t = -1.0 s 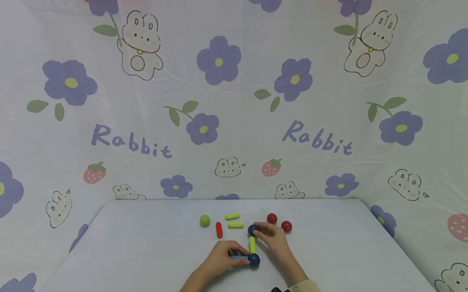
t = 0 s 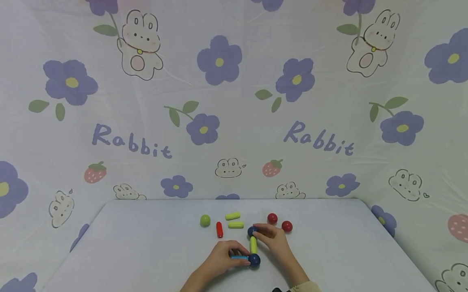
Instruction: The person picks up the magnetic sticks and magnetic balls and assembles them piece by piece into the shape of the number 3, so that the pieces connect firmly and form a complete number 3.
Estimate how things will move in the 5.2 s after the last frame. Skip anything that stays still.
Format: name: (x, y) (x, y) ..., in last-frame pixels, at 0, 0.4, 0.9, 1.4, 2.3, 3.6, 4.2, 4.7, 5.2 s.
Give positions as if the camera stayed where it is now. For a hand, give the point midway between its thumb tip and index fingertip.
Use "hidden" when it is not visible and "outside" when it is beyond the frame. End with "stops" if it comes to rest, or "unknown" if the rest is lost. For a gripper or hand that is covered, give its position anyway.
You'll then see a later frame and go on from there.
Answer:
yellow-green magnetic stick: (235, 225) (235, 225) (235, 225) (235, 225) (235, 225) (235, 225) (236, 226) (238, 222) (249, 220)
right hand: (256, 221) (256, 222) (256, 222) (256, 223) (256, 218) (243, 216) (243, 216) (245, 213) (254, 211)

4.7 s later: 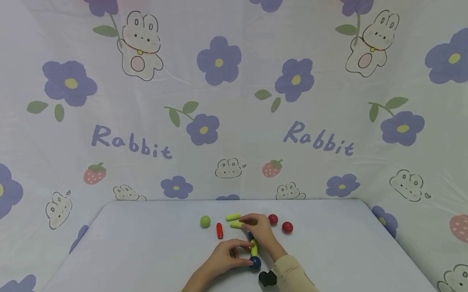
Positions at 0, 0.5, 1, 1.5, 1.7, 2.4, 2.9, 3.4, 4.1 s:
yellow-green magnetic stick: (238, 224) (248, 221) (250, 221) (250, 220) (250, 221) (251, 222) stops
right hand: (245, 215) (254, 212) stops

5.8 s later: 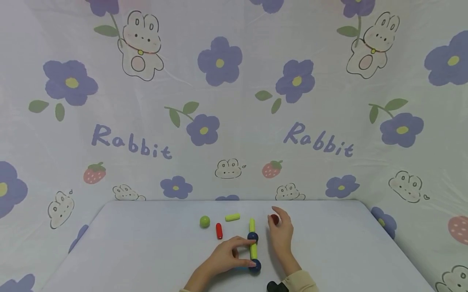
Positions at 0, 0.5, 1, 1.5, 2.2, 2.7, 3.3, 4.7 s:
red magnetic ball: hidden hidden hidden (284, 227) (284, 227) (276, 216) (260, 211) (250, 213)
right hand: (271, 206) (268, 205) (276, 206) (283, 217) (284, 216) (276, 208) (261, 204) (251, 205)

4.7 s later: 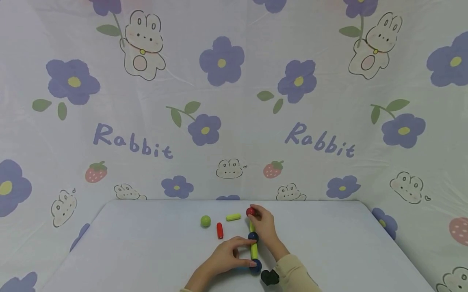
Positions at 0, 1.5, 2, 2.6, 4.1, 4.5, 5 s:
left hand: (256, 242) (256, 242) (256, 243) (257, 243) (255, 239) (243, 219) (237, 211)
right hand: (252, 204) (255, 206) (255, 208) (256, 211) (256, 222) stops

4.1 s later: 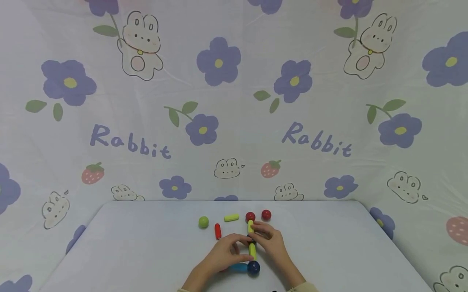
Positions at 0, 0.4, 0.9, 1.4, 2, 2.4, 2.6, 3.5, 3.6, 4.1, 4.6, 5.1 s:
left hand: (254, 238) (242, 218) (236, 210) (235, 209) (234, 211) (234, 211) (235, 211) (239, 210) (239, 210) (240, 210) (241, 209) (246, 201)

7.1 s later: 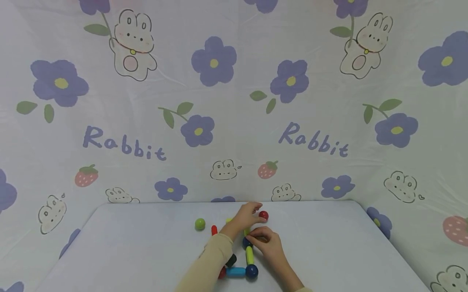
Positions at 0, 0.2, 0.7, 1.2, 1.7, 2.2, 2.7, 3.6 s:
red magnetic ball: (263, 216) (264, 216) (265, 218) (264, 218) (264, 217) (259, 207) (244, 205) (222, 216)
left hand: (265, 206) (266, 207) (266, 210) (265, 210) (266, 211) (260, 201) (247, 199) (228, 209)

